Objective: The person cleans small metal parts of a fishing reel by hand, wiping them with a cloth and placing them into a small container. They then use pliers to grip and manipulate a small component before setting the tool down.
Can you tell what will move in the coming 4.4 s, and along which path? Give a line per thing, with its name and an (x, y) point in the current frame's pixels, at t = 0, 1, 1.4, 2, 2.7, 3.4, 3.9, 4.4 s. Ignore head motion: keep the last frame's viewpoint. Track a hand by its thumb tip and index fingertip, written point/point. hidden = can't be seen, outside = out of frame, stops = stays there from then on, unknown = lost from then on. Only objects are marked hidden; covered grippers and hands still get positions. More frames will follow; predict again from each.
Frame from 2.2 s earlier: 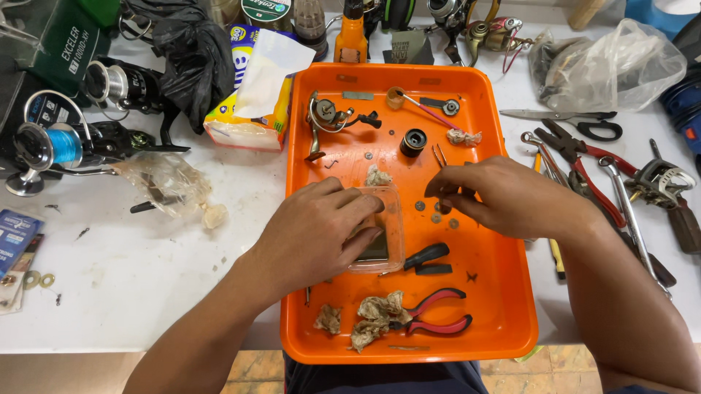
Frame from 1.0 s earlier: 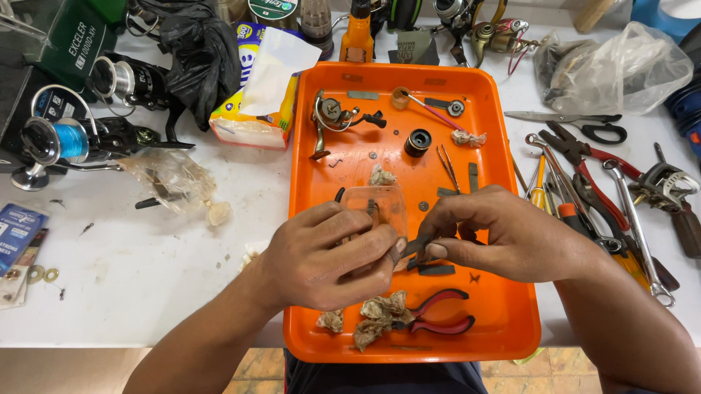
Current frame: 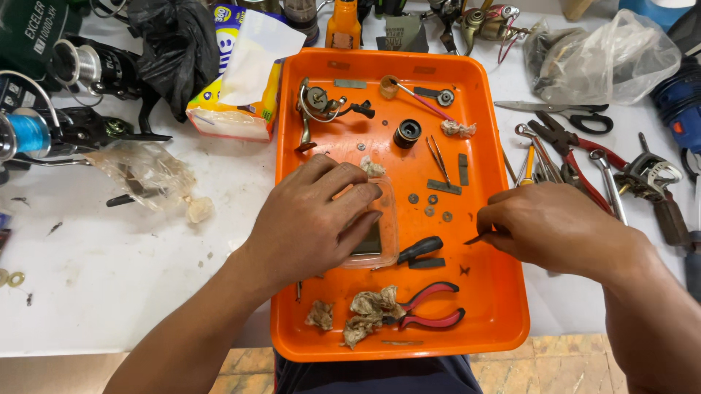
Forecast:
clear plastic container: (372, 230) (372, 230) (372, 230) (372, 230) (372, 230) (357, 233) stops
small dark washer: (413, 198) (420, 198) (427, 208) (400, 215) (387, 219) hidden hidden hidden
left hand: (375, 206)/(369, 199) (374, 198)/(366, 191) (390, 218)/(386, 206) (384, 224)/(385, 221) (397, 230)/(384, 219) (344, 202)/(329, 188) (336, 217)/(315, 195) (336, 214)/(314, 203)
right hand: (488, 235)/(509, 242) (419, 206)/(420, 198) (422, 210)/(412, 205) (410, 219)/(396, 216) (407, 247)/(408, 227) (376, 230)/(370, 230) (350, 223)/(366, 229) (373, 225)/(368, 230)

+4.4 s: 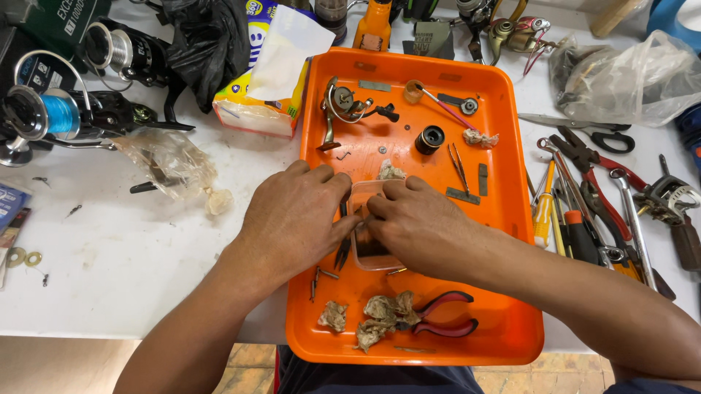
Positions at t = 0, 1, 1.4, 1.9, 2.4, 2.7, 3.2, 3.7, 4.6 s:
clear plastic container: (376, 232) (387, 228) (387, 228) (387, 228) (387, 228) (387, 228) (380, 232) (379, 229) (393, 235)
left hand: (358, 215)/(337, 202) (392, 227)/(386, 228) (389, 225)/(393, 223) (389, 227)/(386, 227) (389, 230)/(385, 227) (384, 215)/(379, 210) (363, 214)/(359, 200) (353, 214)/(360, 201) (391, 230)/(383, 225)
right hand: (392, 228)/(387, 233) (404, 224)/(408, 221) (407, 224)/(410, 220) (401, 231)/(402, 229) (400, 229)/(402, 224) (398, 233)/(399, 230) (393, 224)/(384, 228) (391, 212)/(391, 216) (397, 222)/(402, 220)

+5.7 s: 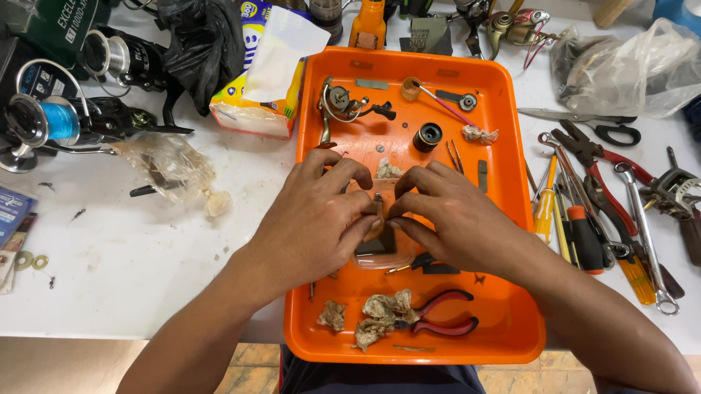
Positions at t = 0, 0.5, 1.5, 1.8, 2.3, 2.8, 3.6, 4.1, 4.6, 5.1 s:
clear plastic container: (380, 230) (380, 230) (380, 230) (380, 230) (380, 230) (380, 230) (394, 251) (405, 260) (402, 249) (401, 248)
left hand: (376, 219)/(365, 216) (381, 229)/(370, 229) (403, 234)/(394, 228) (400, 238)/(389, 240) (395, 236)/(392, 233) (379, 231)/(385, 224) (367, 216)/(393, 205) (379, 223)/(406, 203) (365, 216)/(396, 197) (369, 217)/(395, 202)
right hand: (391, 223)/(397, 217) (395, 209)/(396, 200) (411, 222)/(412, 218) (410, 222)/(411, 219) (413, 220)/(413, 219) (409, 226)/(412, 221) (410, 249)/(406, 235) (420, 262)/(440, 262) (417, 247)/(426, 246) (417, 247)/(432, 251)

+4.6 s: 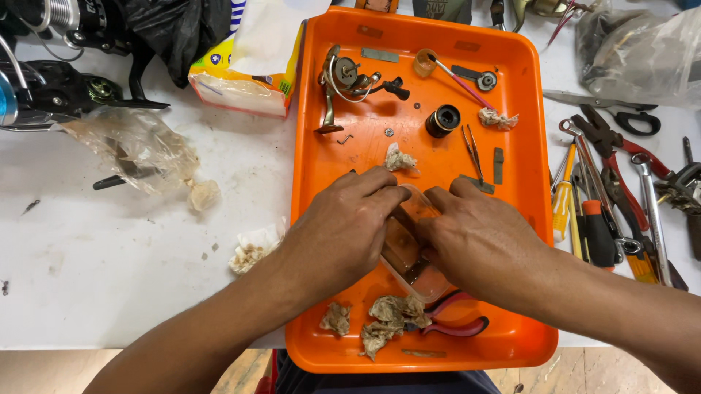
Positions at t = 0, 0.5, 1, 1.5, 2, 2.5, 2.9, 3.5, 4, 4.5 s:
left hand: (377, 214)/(412, 193) (381, 215)/(411, 198) (374, 211)/(403, 191) (387, 223)/(400, 202) (413, 226)/(409, 226) (407, 232)/(403, 222) (409, 234)/(404, 232) (404, 235)/(399, 229) (400, 234)/(403, 232) (393, 228)/(405, 227)
right hand: (427, 242)/(435, 241) (427, 243)/(442, 247) (427, 244)/(433, 238) (422, 233)/(420, 230) (421, 234)/(423, 225) (426, 234)/(423, 233) (419, 241)/(418, 232) (416, 248)/(417, 241) (422, 241)/(419, 235) (430, 241)/(426, 210)

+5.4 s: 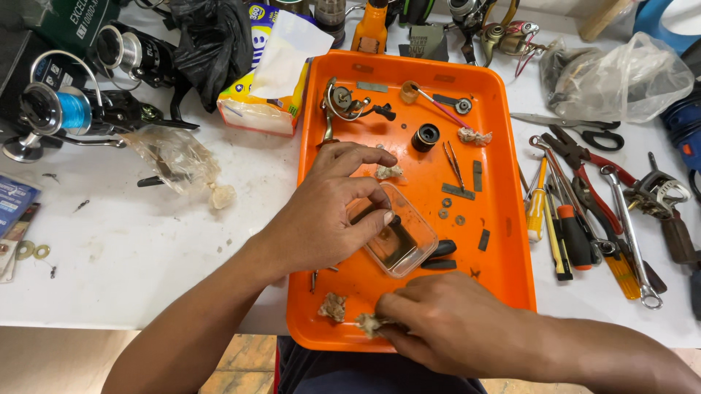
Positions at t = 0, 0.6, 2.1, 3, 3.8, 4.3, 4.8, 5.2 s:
small dark washer: hidden hidden hidden hidden (424, 219) (440, 206) (424, 226) (414, 227)
large crumpled stained tissue: (372, 323) (414, 211) (413, 209) (411, 209) (405, 210) (388, 267) (361, 302) (361, 302)
left hand: (388, 216)/(385, 215) (394, 206)/(399, 203) (413, 223)/(409, 211) (405, 210)/(394, 209) (413, 223)/(403, 220) (408, 280)/(404, 270) (419, 242)/(412, 228) (411, 225)/(406, 231)
right hand: (383, 331)/(391, 319) (425, 226)/(426, 208) (418, 213)/(417, 217) (443, 200)/(447, 176) (429, 218)/(431, 212) (451, 204)/(460, 206) (436, 226)/(436, 225) (419, 232)/(420, 225)

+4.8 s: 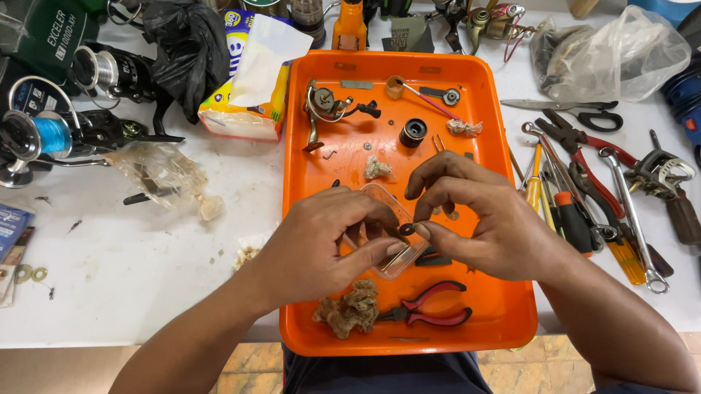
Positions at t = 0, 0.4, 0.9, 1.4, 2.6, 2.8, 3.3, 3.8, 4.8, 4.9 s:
clear plastic container: (387, 232) (387, 232) (387, 232) (385, 236) (368, 228) stops
small dark washer: (406, 229) (396, 230) (367, 190) (358, 179) (354, 178) (354, 177) (368, 195) hidden hidden hidden
small black-handled screwdriver: (429, 251) (429, 251) (429, 251) (429, 251) (429, 251) (408, 252) (463, 259) (482, 287) stops
left hand: (400, 246)/(393, 231) (392, 229)/(389, 234) (360, 192)/(355, 192) (349, 179)/(351, 179) (348, 182)/(348, 179) (347, 180)/(347, 180) (360, 200)/(361, 193) (365, 207)/(370, 195) (361, 191)/(361, 191) (363, 191)/(360, 190)
right hand: (419, 227)/(419, 226) (401, 235)/(402, 228) (410, 208)/(419, 194) (414, 217)/(406, 209) (406, 215)/(403, 196) (435, 242)/(432, 232) (468, 273)/(451, 242) (478, 293)/(479, 271) (493, 190)/(487, 170) (483, 190)/(478, 168)

